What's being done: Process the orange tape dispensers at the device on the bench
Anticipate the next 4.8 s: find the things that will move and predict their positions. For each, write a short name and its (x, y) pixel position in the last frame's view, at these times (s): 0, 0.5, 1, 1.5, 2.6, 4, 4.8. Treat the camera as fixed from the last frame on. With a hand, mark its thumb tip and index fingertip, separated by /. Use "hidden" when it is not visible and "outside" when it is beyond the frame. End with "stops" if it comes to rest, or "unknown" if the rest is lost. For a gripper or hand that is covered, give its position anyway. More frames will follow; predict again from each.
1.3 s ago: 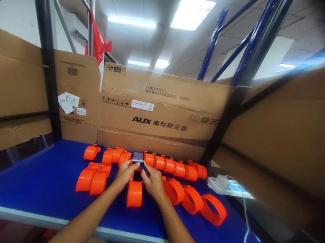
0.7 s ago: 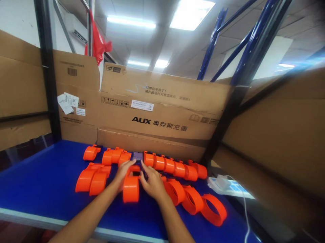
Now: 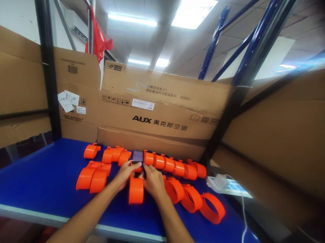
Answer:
right hand: (144, 174)/(141, 165) (144, 174)/(142, 167) (143, 170)/(142, 164) (144, 170)/(142, 167) (148, 166)/(146, 159) (141, 168)/(140, 170) (146, 162)/(145, 163)

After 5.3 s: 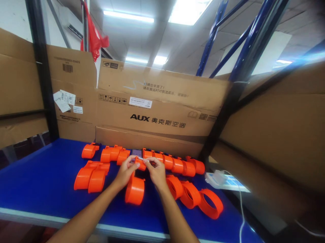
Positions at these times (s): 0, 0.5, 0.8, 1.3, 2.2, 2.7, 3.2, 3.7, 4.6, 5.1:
orange tape dispenser: (135, 187) (122, 176) (115, 169) (127, 169) (134, 158) (100, 140) (98, 150) (97, 154) stops
orange tape dispenser: (89, 151) (89, 151) (89, 151) (89, 151) (89, 151) (88, 150) (88, 149) (88, 148) (120, 140) (146, 173)
right hand: (145, 160)/(145, 160) (149, 158)/(150, 158) (135, 171)/(134, 172) (135, 172)/(134, 162) (137, 173)/(144, 153) (143, 165)/(143, 153) (147, 163)/(143, 154) (147, 163)/(142, 155) (151, 162)/(151, 152) (155, 157)/(159, 149)

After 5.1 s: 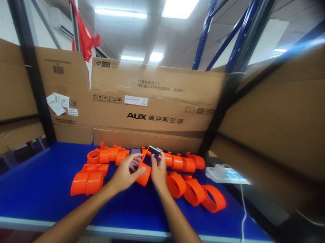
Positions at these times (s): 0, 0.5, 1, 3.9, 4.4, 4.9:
orange tape dispenser: (144, 172) (138, 182) (137, 181) hidden (119, 173) (135, 185)
left hand: (143, 167)/(143, 155) (136, 160)/(138, 154) (133, 158)/(132, 152) unknown
right hand: (153, 155)/(156, 147) (141, 160)/(142, 152) (141, 162)/(141, 163) (124, 180)/(123, 177) (128, 171)/(125, 172) (142, 163)/(144, 155)

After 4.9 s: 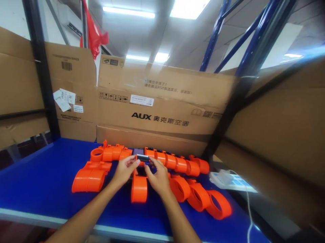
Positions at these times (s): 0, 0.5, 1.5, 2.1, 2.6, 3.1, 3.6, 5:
orange tape dispenser: (139, 186) (137, 185) (135, 184) (138, 187) (137, 188) (136, 189) (131, 192) (134, 189)
right hand: (146, 164)/(148, 156) (146, 164)/(145, 157) (144, 166)/(143, 155) (147, 169)/(144, 157) (147, 170)/(143, 159) (145, 167)/(144, 159) (152, 163)/(147, 163) (145, 166)/(143, 158)

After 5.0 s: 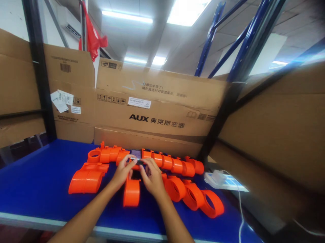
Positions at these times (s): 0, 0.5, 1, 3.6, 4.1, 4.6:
orange tape dispenser: (132, 190) (129, 185) (126, 180) (118, 172) (125, 171) (132, 169)
right hand: (143, 167)/(140, 159) (141, 173)/(139, 169) (137, 175)/(136, 174) (139, 176)/(137, 178) (138, 171)/(135, 170) (135, 178)/(136, 162)

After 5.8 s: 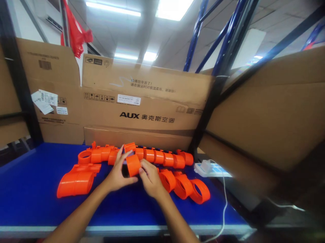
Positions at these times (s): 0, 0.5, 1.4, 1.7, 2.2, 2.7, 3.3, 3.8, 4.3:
orange tape dispenser: (132, 163) (146, 175) (161, 193) (167, 190) (165, 184) stops
orange tape dispenser: (167, 180) (164, 180) (175, 157) (163, 152) (149, 153) (128, 174) (129, 178) (130, 180) (122, 180)
left hand: (137, 179)/(132, 153) (140, 187)/(146, 163) (156, 210)/(162, 183) (166, 206)/(171, 181) (129, 157)/(134, 154) (129, 153)/(131, 149) (129, 156)/(130, 152) (130, 158)/(131, 152) (124, 153)/(127, 155)
right hand: (140, 167)/(140, 173) (166, 176)/(166, 170) (182, 155)/(181, 149) (170, 151)/(170, 144) (154, 151)/(155, 143) (147, 150)/(143, 152) (136, 160)/(136, 163) (137, 162)/(138, 168) (137, 163)/(136, 158)

